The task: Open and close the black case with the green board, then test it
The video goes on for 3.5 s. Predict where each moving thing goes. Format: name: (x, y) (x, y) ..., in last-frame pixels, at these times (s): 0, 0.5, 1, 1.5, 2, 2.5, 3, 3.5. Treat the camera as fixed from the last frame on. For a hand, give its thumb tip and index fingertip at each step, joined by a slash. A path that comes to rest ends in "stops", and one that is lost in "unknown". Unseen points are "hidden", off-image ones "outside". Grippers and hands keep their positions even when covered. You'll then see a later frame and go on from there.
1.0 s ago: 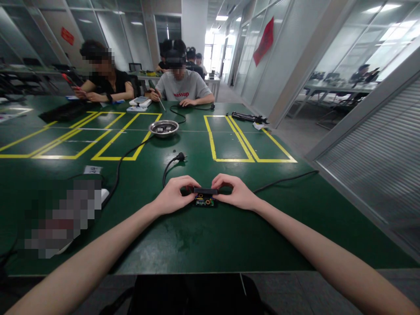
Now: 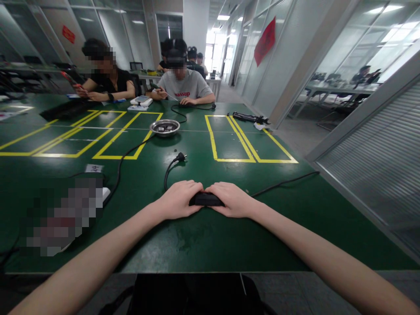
left hand: (200, 204)/(200, 199) (207, 204)/(199, 200) (209, 207)/(200, 200) (208, 201)/(200, 197) (209, 203)/(196, 200) stops
right hand: (208, 205)/(203, 197) (207, 205)/(205, 197) (211, 205)/(205, 198) (212, 198)/(199, 190) (207, 202)/(211, 198) (209, 200)/(207, 193) (206, 206)/(207, 197) (208, 206)/(205, 196)

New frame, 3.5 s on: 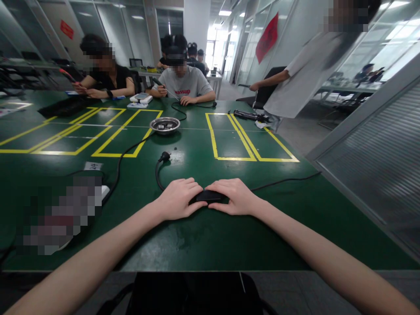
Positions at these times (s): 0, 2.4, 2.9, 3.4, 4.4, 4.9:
black case lid: (208, 194) hidden hidden hidden (206, 187) (205, 178)
black case base: (208, 199) hidden (277, 160) (265, 170) (208, 215) (207, 210)
green circuit board with power cables: hidden hidden (282, 156) (262, 167) (209, 197) (209, 197)
left hand: (206, 203)/(198, 200) (202, 197)/(193, 203) (202, 198)/(191, 204) (204, 196)/(188, 204) (204, 210)/(202, 192) (204, 209)/(205, 187)

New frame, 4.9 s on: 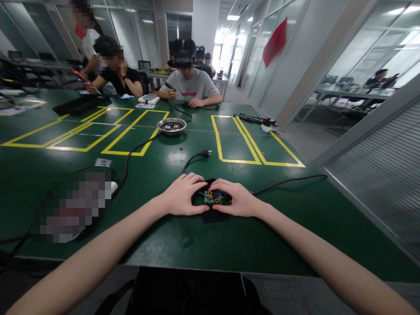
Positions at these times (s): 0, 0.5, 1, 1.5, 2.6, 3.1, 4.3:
black case base: (213, 214) (213, 214) (213, 214) (213, 214) (213, 214) (213, 214) (212, 195)
green circuit board with power cables: (213, 198) (213, 194) (211, 191) stops
left hand: (207, 210)/(209, 188) (205, 199)/(206, 189) (201, 189)/(204, 185) (200, 187)/(199, 187) (197, 187)/(198, 190) (196, 193)/(197, 193) (200, 190)/(202, 192)
right hand: (213, 207)/(207, 194) (210, 201)/(210, 192) (211, 197)/(209, 187) (210, 194)/(211, 184) (232, 190)/(235, 197) (230, 195)/(228, 197) (220, 187)/(223, 193)

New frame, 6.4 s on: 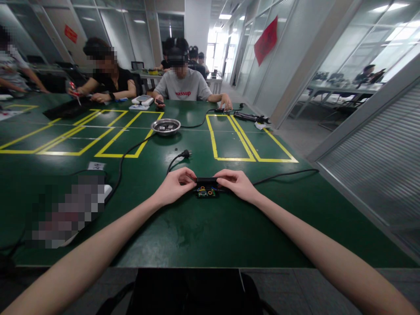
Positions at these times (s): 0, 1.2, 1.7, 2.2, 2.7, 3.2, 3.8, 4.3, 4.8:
black case lid: (207, 181) (205, 187) (207, 188) (208, 190) (209, 191) (210, 192) (209, 193) (212, 193) (212, 195)
left hand: (197, 185)/(195, 180) (200, 188)/(200, 186) (205, 191)/(199, 191) (206, 199)/(202, 190) (208, 202)/(196, 198) (203, 201)/(201, 196) (202, 202)/(212, 188) (203, 201)/(213, 190) (205, 204)/(210, 194)
right hand: (215, 181)/(212, 180) (213, 193)/(209, 186) (211, 197)/(209, 188) (211, 198)/(207, 191) (211, 200)/(208, 192) (214, 199)/(209, 192) (216, 192)/(216, 187) (217, 186)/(219, 189) (213, 207)/(215, 197)

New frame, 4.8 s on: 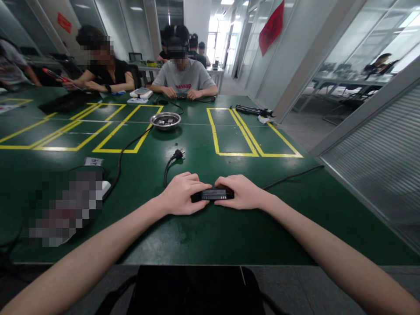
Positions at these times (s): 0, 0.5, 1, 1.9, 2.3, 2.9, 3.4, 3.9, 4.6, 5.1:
black case lid: (213, 192) (212, 191) (214, 191) (281, 144) (278, 149) hidden hidden hidden hidden hidden
black case base: (213, 197) (212, 196) (214, 196) (279, 147) (276, 152) (275, 156) (276, 154) (273, 155) (271, 157) (268, 157)
left hand: (206, 200)/(211, 190) (208, 199)/(209, 189) (209, 199)/(207, 191) (202, 189)/(204, 186) (202, 190)/(204, 187) stops
right hand: (215, 204)/(217, 193) (214, 199)/(216, 194) (212, 202)/(210, 191) (275, 145)/(283, 142) (273, 149)/(278, 149) (281, 150)/(284, 149) (269, 152)/(275, 153) (267, 152)/(270, 154) (264, 157)/(269, 155) (267, 157)/(270, 156)

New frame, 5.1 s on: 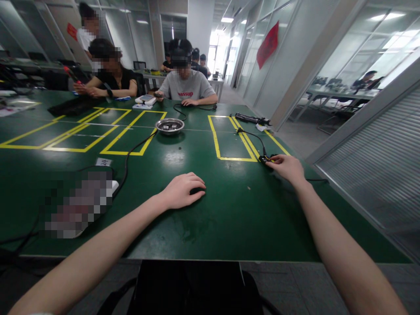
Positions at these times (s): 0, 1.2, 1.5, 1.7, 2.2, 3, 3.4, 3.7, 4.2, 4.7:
black case base: (266, 163) (268, 164) (256, 166) (238, 171) (213, 214) (210, 202) stops
green circuit board with power cables: (267, 158) (274, 159) (261, 161) (242, 166) (212, 201) (210, 188) stops
left hand: (204, 193)/(206, 192) (204, 193)/(205, 192) (204, 193)/(205, 193) (204, 193)/(206, 191) (213, 208)/(211, 196) (208, 197)/(209, 181) (207, 197)/(208, 177) (207, 197)/(209, 178) (205, 194)/(213, 172) (206, 195)/(208, 171)
right hand: (265, 163)/(268, 161) (270, 161)/(276, 159) (257, 164)/(260, 162) (241, 170)/(242, 166) (210, 209)/(205, 201) (220, 188)/(225, 190) (216, 186)/(220, 188) (216, 187)/(219, 189) (211, 194)/(218, 191) (212, 198)/(218, 194)

